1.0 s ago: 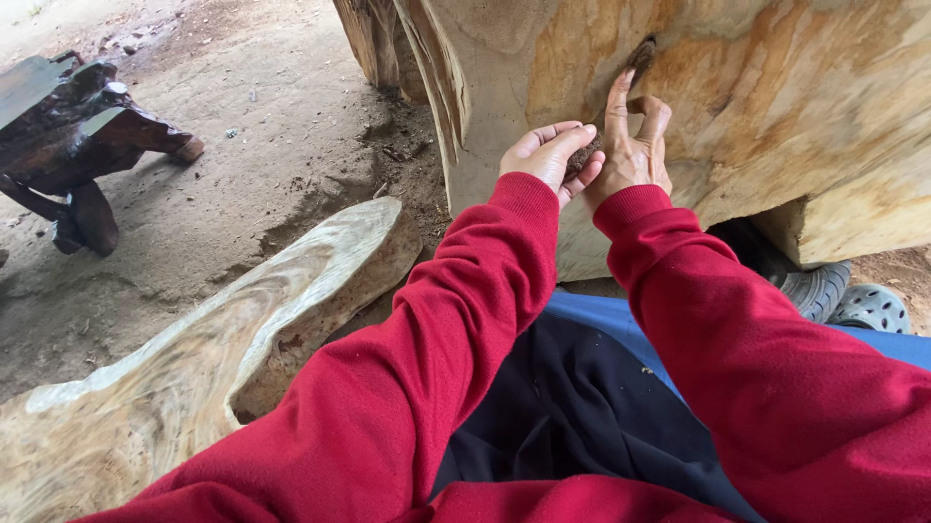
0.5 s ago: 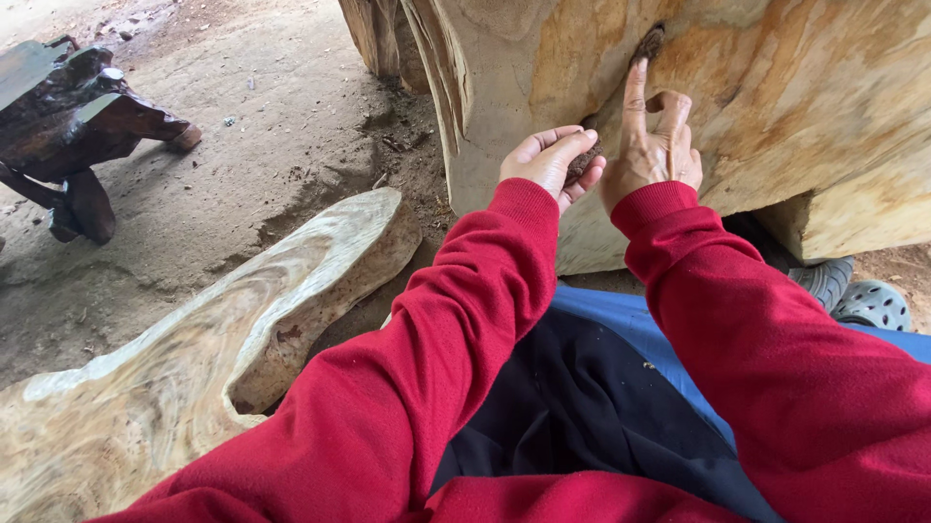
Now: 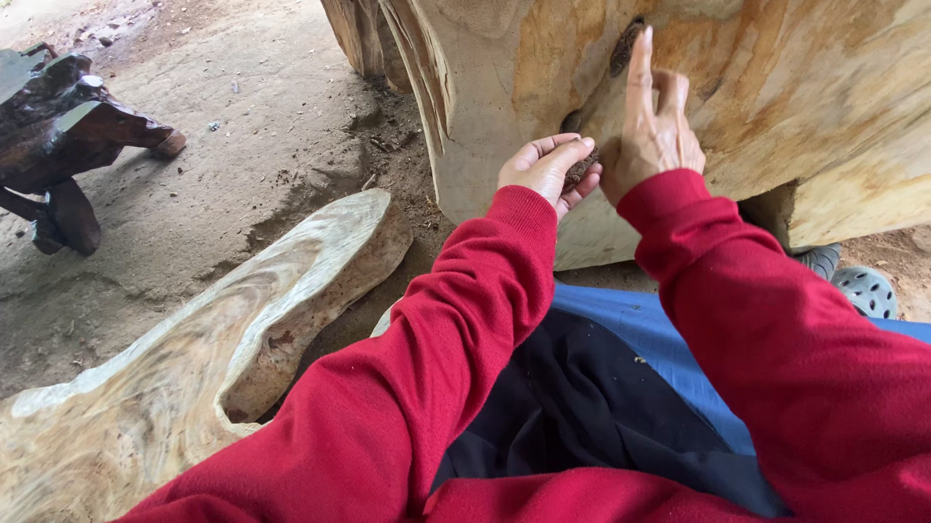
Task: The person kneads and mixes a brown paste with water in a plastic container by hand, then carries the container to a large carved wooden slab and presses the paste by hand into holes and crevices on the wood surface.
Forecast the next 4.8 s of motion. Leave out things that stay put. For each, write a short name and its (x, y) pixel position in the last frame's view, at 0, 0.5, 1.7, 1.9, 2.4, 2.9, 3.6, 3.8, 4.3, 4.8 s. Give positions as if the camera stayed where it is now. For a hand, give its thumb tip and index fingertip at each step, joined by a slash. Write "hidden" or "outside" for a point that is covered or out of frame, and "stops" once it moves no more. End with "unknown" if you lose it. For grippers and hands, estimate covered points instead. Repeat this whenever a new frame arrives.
lump of brown paste: (580, 167) (579, 162) (588, 166) (586, 168) (580, 168) (583, 170) (579, 173) (581, 172) (580, 172) (561, 173)
left hand: (591, 136)/(578, 132) (584, 134)/(573, 131) (599, 137)/(586, 132) (595, 138)/(584, 134) (586, 140)/(574, 135) (589, 142)/(577, 137) (585, 146)/(573, 142) (588, 146)/(576, 141) (586, 146)/(575, 140) (566, 148)/(555, 144)
right hand: (610, 149)/(652, 34) (626, 130)/(650, 11) (626, 133)/(643, 23) (625, 144)/(634, 28) (605, 152)/(624, 35) (629, 142)/(638, 13) (611, 151)/(645, 26) (608, 143)/(644, 28) (625, 138)/(632, 27) (631, 129)/(648, 13)

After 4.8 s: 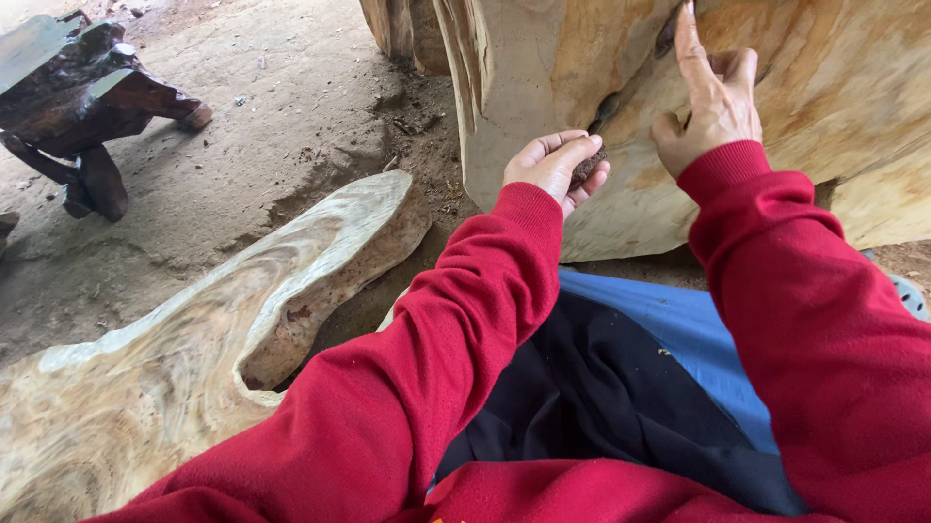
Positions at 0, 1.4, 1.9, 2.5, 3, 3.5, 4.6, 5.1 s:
lump of brown paste: (588, 164) (616, 164) (610, 167) (609, 179) (613, 180) (617, 181) (616, 189) (605, 160)
left hand: (595, 138)/(583, 134) (626, 136)/(613, 130) (620, 139)/(608, 134) (616, 155)/(604, 148) (621, 157)/(609, 150) (625, 157)/(613, 150) (628, 167)/(616, 160) (599, 138)/(605, 143)
right hand: (664, 122)/(693, 0) (634, 120)/(652, 16) (642, 152)/(648, 26) (641, 155)/(661, 26) (650, 150)/(674, 21) (649, 152)/(659, 25) (653, 135)/(685, 13) (667, 136)/(690, 21)

